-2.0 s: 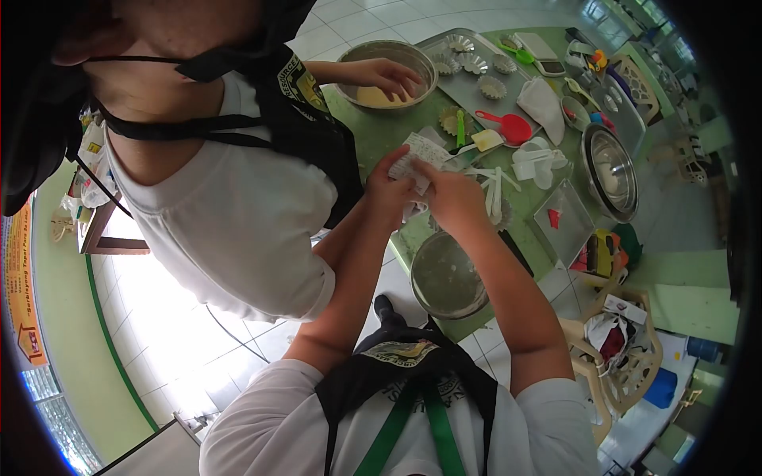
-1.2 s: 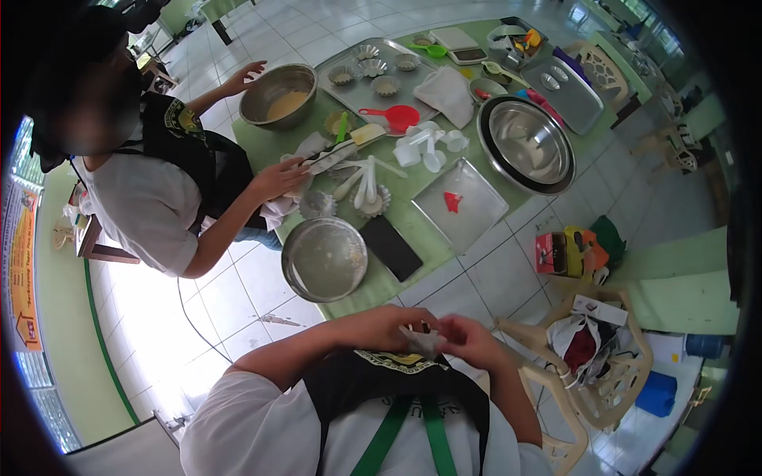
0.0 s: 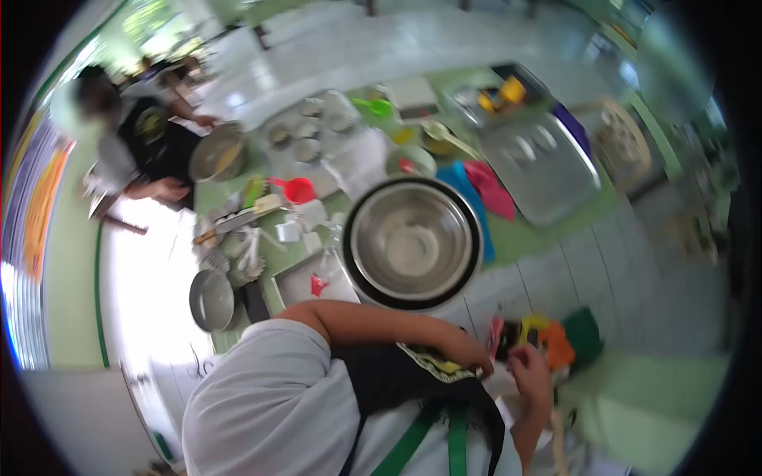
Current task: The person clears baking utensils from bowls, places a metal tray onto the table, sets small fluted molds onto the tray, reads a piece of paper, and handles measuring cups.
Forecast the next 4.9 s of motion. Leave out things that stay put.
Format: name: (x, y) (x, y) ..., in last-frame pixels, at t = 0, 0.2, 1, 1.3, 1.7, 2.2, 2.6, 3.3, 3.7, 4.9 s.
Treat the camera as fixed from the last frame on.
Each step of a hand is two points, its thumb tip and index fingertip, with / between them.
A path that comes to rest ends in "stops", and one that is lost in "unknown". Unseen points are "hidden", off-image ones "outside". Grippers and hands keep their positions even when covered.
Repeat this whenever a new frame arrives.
left hand: (463, 382)/(470, 378) (502, 345)/(502, 338) (554, 272)/(556, 265) (515, 231)/(517, 224) (510, 208)/(512, 204) (526, 185)/(525, 181) (529, 176)/(524, 175) (498, 103)/(497, 98) (489, 100)/(485, 89) (516, 162)/(513, 149)
right hand: (511, 359)/(510, 354) (568, 288)/(565, 283) (700, 230)/(714, 231) (577, 209)/(571, 202) (487, 202)/(484, 183) (548, 166)/(545, 163) (562, 176)/(560, 168) (551, 159)/(549, 154) (522, 96)/(516, 80) (550, 141)/(550, 139)

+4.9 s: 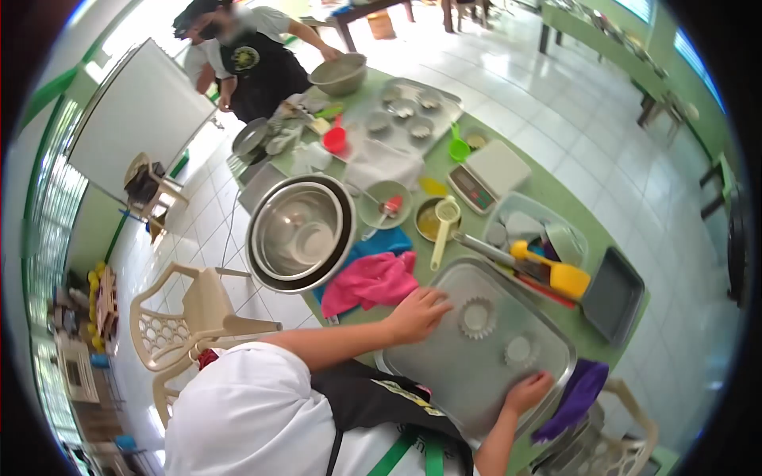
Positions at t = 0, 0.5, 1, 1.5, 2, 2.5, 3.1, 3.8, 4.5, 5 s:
left hand: (440, 319)/(452, 308) (380, 339)/(388, 328) outside unknown
right hand: (538, 375)/(540, 374) (539, 378)/(542, 375) outside outside (326, 461)/(330, 464) (335, 465)/(340, 468) outside outside outside outside

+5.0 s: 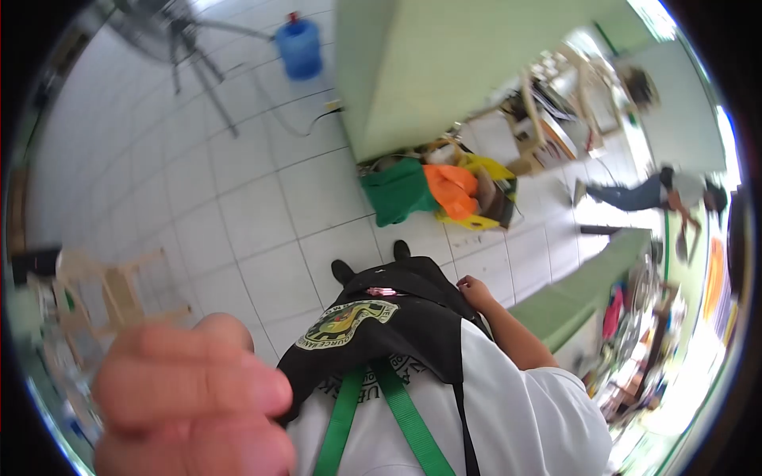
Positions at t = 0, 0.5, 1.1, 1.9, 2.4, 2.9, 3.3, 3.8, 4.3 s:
left hand: outside (670, 417)/(692, 401) (496, 209)/(492, 205) (633, 224)/(630, 222) (652, 265)/(652, 267) (650, 267)/(650, 270) (659, 301)/(659, 303) (610, 336)/(608, 338) (617, 366)/(615, 368)
right hand: (459, 287)/(458, 285) (453, 350)/(451, 348) (552, 322)/(549, 321) (627, 307)/(625, 307) (631, 312)/(630, 316) (631, 305)/(629, 309) (605, 315)/(602, 317) (551, 361)/(548, 361) (575, 376)/(573, 378)

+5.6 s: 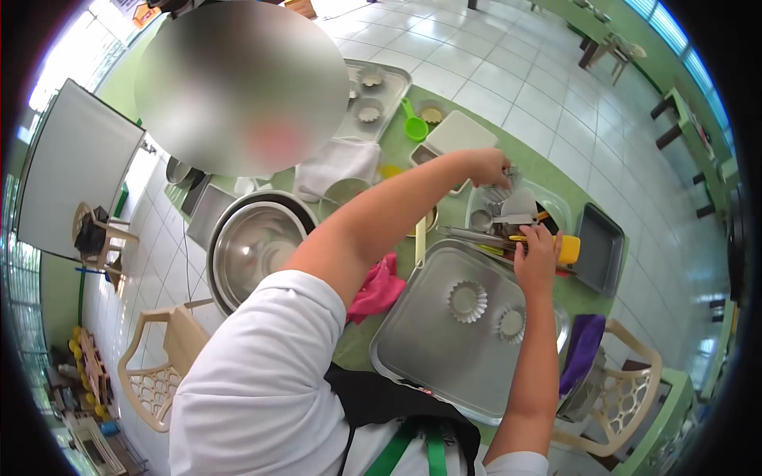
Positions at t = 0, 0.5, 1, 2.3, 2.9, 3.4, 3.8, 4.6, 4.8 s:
pink cloth: (377, 289) (377, 289) (377, 289) (377, 289) (346, 295) (349, 266) (353, 263) (353, 293) (353, 293)
fluted metal tart mold: (500, 188) (535, 263) (456, 373) (415, 329) (416, 322) stops
left hand: (506, 196)/(501, 182) (517, 298)/(528, 277) (443, 399)/(476, 361) (412, 353)/(444, 326) (385, 324)/(397, 303) (347, 302)/(349, 277) (344, 300)/(352, 274) (350, 340)/(360, 316) (313, 362)/(325, 349)
right hand: (521, 247)/(524, 228) (560, 266)/(539, 243) (484, 368)/(468, 348) (464, 371)/(470, 360) (453, 374)/(455, 362) (398, 365)/(395, 357) (395, 358)/(392, 351) (395, 430)/(392, 422) (380, 426)/(382, 424)

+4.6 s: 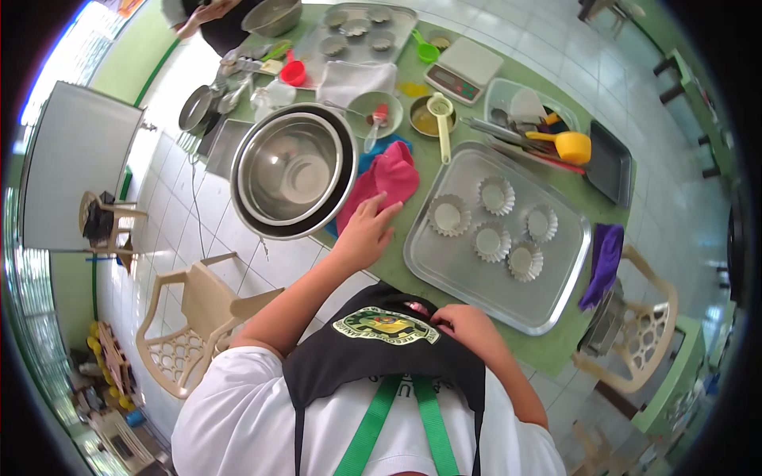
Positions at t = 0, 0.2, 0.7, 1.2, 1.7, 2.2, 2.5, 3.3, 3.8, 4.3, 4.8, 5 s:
handwritten paper slip: hidden hidden hidden (148, 255) (117, 194) (132, 146) (139, 160) (142, 232) (185, 285) (379, 239) (399, 223) (398, 231)
left hand: (388, 229)/(397, 202) (356, 242)/(368, 222) (189, 245)/(190, 234) (134, 264)/(135, 257) (110, 197)/(112, 197) (124, 153)/(121, 150) (130, 158)/(132, 156) (138, 219)/(143, 215) (181, 282)/(184, 287) (377, 224)/(381, 228) (391, 209)/(405, 218) (390, 220)/(405, 223)
right hand: (440, 329)/(436, 321) (424, 326)/(426, 325) (297, 293)/(304, 290) (141, 245)/(144, 243) (112, 184)/(115, 175) (133, 144)/(138, 138) (141, 164)/(149, 155) (143, 243)/(149, 246) (189, 299)/(197, 299) (296, 358)/(304, 358) (394, 354)/(398, 350) (449, 333)/(452, 327)

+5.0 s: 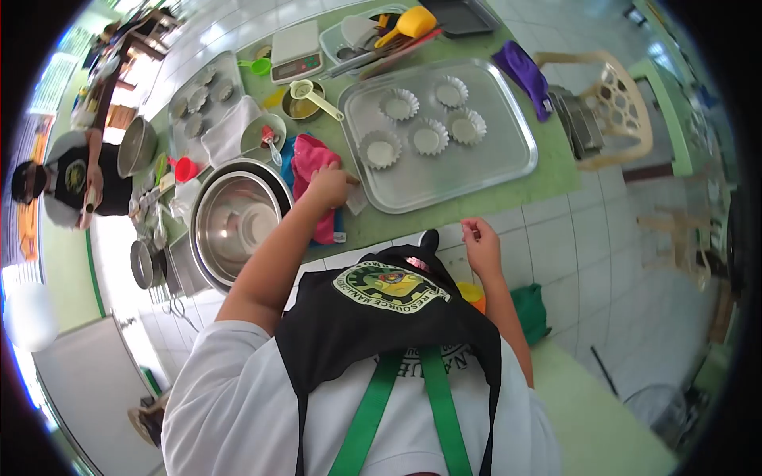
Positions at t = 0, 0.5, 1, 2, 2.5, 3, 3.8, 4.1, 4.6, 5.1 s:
handwritten paper slip: (356, 199) (365, 232) (351, 236) (352, 212) (349, 186) (350, 210) stops
pink cloth: (314, 173) (314, 173) (314, 173) (314, 173) (309, 142) (324, 167) stops
left hand: (341, 195)/(355, 188) (361, 233)/(354, 222) (348, 244)/(335, 238) (339, 211)/(333, 208) (322, 168)/(323, 155) (327, 205)/(330, 194) (336, 256)/(341, 242) stops
right hand: (466, 230)/(464, 224) (436, 184)/(432, 183) (398, 217)/(394, 211) (363, 241)/(354, 231) (353, 225)/(346, 209) (373, 234)/(361, 221) (466, 201)/(469, 186) (515, 172)/(526, 175) (515, 166)/(525, 175) (512, 165)/(524, 176)

